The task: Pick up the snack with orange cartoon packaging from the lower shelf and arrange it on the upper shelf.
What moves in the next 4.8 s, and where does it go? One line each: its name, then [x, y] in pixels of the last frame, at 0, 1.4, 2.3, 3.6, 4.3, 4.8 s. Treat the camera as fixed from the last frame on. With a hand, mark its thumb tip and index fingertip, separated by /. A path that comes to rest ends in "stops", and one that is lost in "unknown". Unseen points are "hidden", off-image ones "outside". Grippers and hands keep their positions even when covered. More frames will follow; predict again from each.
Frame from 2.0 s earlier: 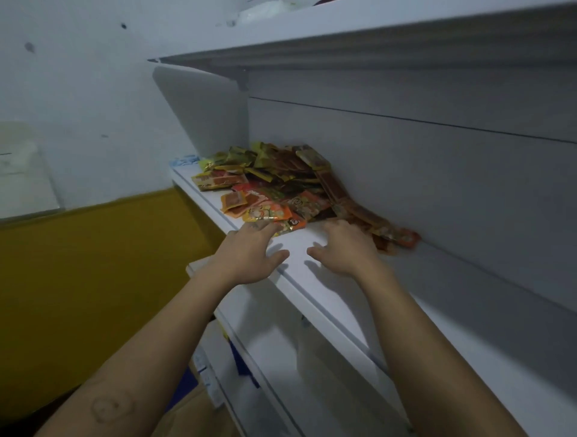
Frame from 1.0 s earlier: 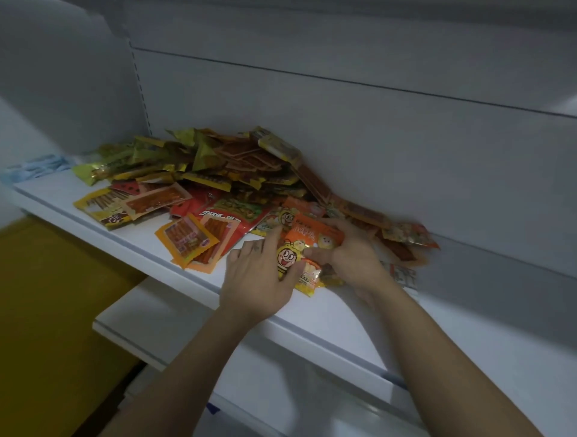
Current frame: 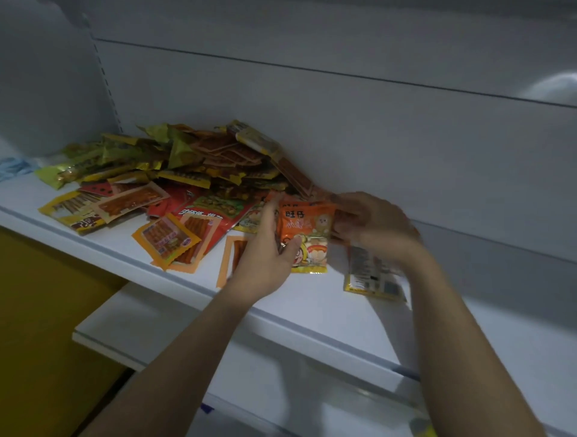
bunch of orange cartoon snack packets: [304, 234] [306, 217] [195, 205] [174, 190] [256, 196] [406, 232]
orange cartoon snack packet: hidden hidden [275, 213] hidden [324, 185] [442, 224]
left hand: [298, 239]/[282, 194] [318, 223]/[289, 198] [197, 191]/[170, 186] [182, 177]/[156, 170] [271, 183]/[237, 173] [422, 208]/[400, 200]
right hand: [338, 225]/[341, 200] [317, 218]/[308, 219] [269, 207]/[297, 202] [241, 211]/[263, 211] [328, 187]/[329, 173] [431, 238]/[436, 221]

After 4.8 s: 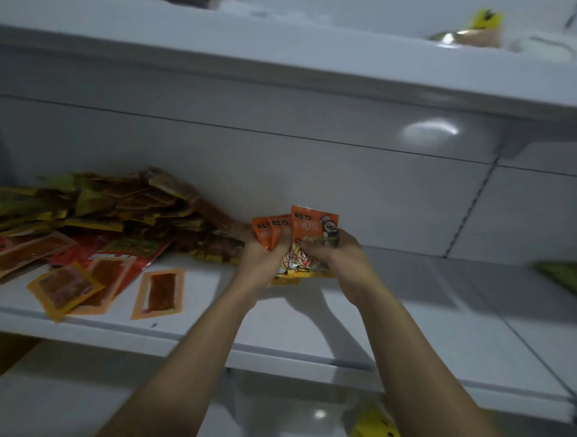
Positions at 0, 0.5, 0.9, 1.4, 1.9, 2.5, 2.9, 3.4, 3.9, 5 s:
bunch of orange cartoon snack packets: [287, 245] [558, 322] outside outside outside [510, 267] [490, 267] [496, 265] [503, 274] [506, 268]
orange cartoon snack packet: [315, 236] outside outside outside outside [569, 262] [542, 267] [556, 261] [557, 266] [538, 268]
orange cartoon snack packet: hidden hidden hidden hidden hidden [474, 254] [457, 251] [452, 249] hidden [430, 272]
left hand: [297, 226]/[286, 222] [570, 316]/[528, 296] outside outside outside [520, 254]/[489, 266] [503, 251]/[460, 259] [489, 256]/[461, 259] [479, 252]/[458, 231] [522, 284]/[507, 267]
right hand: [308, 247]/[313, 235] outside outside outside outside [552, 269]/[569, 268] [533, 270]/[532, 272] [551, 267]/[575, 247] [555, 271]/[553, 256] [533, 281]/[522, 267]

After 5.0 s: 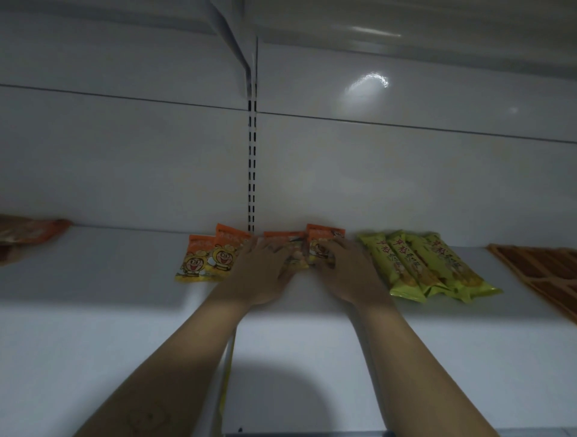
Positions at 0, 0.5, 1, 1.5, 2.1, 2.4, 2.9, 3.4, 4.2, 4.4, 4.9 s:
orange cartoon snack packet: [197, 258] [197, 258] [197, 258] [197, 258] [211, 269] [267, 295] [287, 289] stops
orange cartoon snack packet: [38, 231] [38, 231] [38, 231] [38, 231] [38, 231] [38, 231] [38, 231] [38, 231] [38, 231] [15, 230] outside
left hand: [293, 265]/[293, 244] [234, 262]/[228, 240] [278, 243]/[276, 231] [303, 250]/[298, 228] [221, 286]/[219, 270] [282, 317]/[282, 293] [291, 317]/[283, 285] [18, 396]/outside outside outside outside
right hand: [316, 258]/[318, 241] [284, 264]/[280, 239] [321, 255]/[319, 242] [325, 257]/[321, 242] [307, 252]/[304, 238] [315, 277]/[309, 275] [306, 319]/[301, 291] [72, 363]/[102, 287] outside outside outside

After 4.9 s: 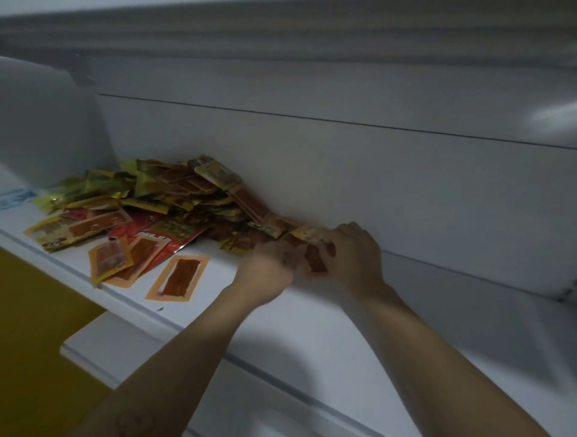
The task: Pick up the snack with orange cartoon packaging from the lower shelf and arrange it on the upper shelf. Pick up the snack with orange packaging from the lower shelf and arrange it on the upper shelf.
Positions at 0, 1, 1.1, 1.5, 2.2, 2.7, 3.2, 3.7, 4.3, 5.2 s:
orange cartoon snack packet: [311, 235] [373, 257] [397, 258] outside outside outside outside hidden hidden hidden
bunch of orange-edged spicy strip packets: [111, 259] [111, 259] [111, 259] [111, 259] [111, 259] [111, 259] [111, 259] [111, 259] [111, 259] [142, 256]
orange-edged spicy strip packet: [179, 278] [179, 278] [179, 278] [179, 278] [179, 278] [179, 278] [179, 278] [179, 278] [179, 278] [189, 285]
left hand: [299, 249]/[294, 259] [350, 248]/[342, 228] [371, 251]/[353, 229] outside outside outside outside [342, 303]/[319, 274] [167, 274]/[161, 254] [135, 253]/[132, 243]
right hand: [325, 248]/[328, 246] [384, 239]/[396, 211] [423, 245]/[438, 217] outside outside outside outside [353, 284]/[360, 238] [193, 272]/[204, 239] [156, 258]/[184, 235]

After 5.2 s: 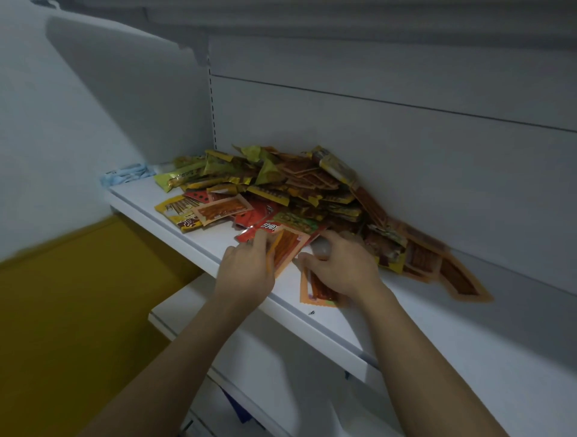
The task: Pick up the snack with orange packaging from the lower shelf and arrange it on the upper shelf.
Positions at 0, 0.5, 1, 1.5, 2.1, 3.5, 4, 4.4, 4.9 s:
bunch of orange-edged spicy strip packets: [279, 250] [280, 244] [292, 257] [304, 252] [422, 259] [438, 252] [422, 267] [371, 244] [373, 246]
orange-edged spicy strip packet: [319, 287] [331, 274] [336, 276] [355, 287] [465, 270] [469, 255] [433, 269] hidden hidden
left hand: [277, 247]/[271, 236] [277, 235]/[271, 233] [289, 244]/[272, 230] [315, 245]/[298, 237] [450, 254]/[428, 244] [459, 236]/[458, 240] [445, 281]/[429, 236] [395, 244]/[367, 222] [391, 245]/[366, 226]
right hand: [297, 256]/[315, 233] [309, 278]/[340, 245] [315, 282]/[345, 263] [342, 296]/[361, 291] [472, 267]/[476, 282] [468, 256]/[472, 242] [451, 251]/[445, 209] [427, 245]/[440, 228] [439, 246]/[440, 250]

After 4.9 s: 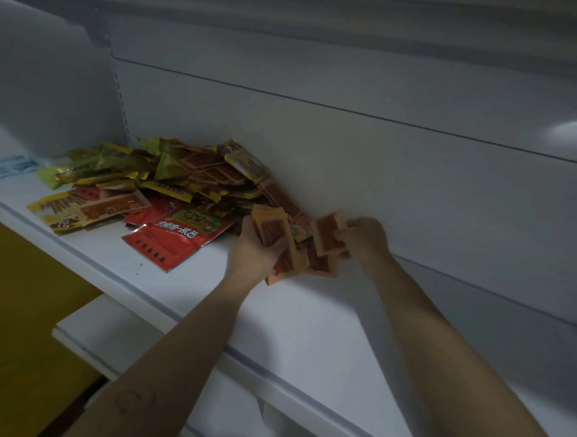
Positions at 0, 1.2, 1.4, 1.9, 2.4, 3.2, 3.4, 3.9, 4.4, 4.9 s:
bunch of orange-edged spicy strip packets: [276, 241] [278, 237] [286, 240] [289, 243] [333, 264] hidden hidden hidden hidden hidden
bunch of orange-edged spicy strip packets: [330, 234] [316, 246] [326, 248] [339, 249] [419, 313] hidden hidden hidden hidden hidden
left hand: [286, 240]/[266, 221] [284, 230]/[275, 218] [289, 248]/[283, 226] [297, 253]/[282, 228] [356, 280]/[346, 249] unknown
right hand: [334, 239]/[336, 242] [303, 239]/[303, 234] [309, 242]/[308, 240] [324, 243]/[325, 240] [417, 307]/[420, 304] unknown

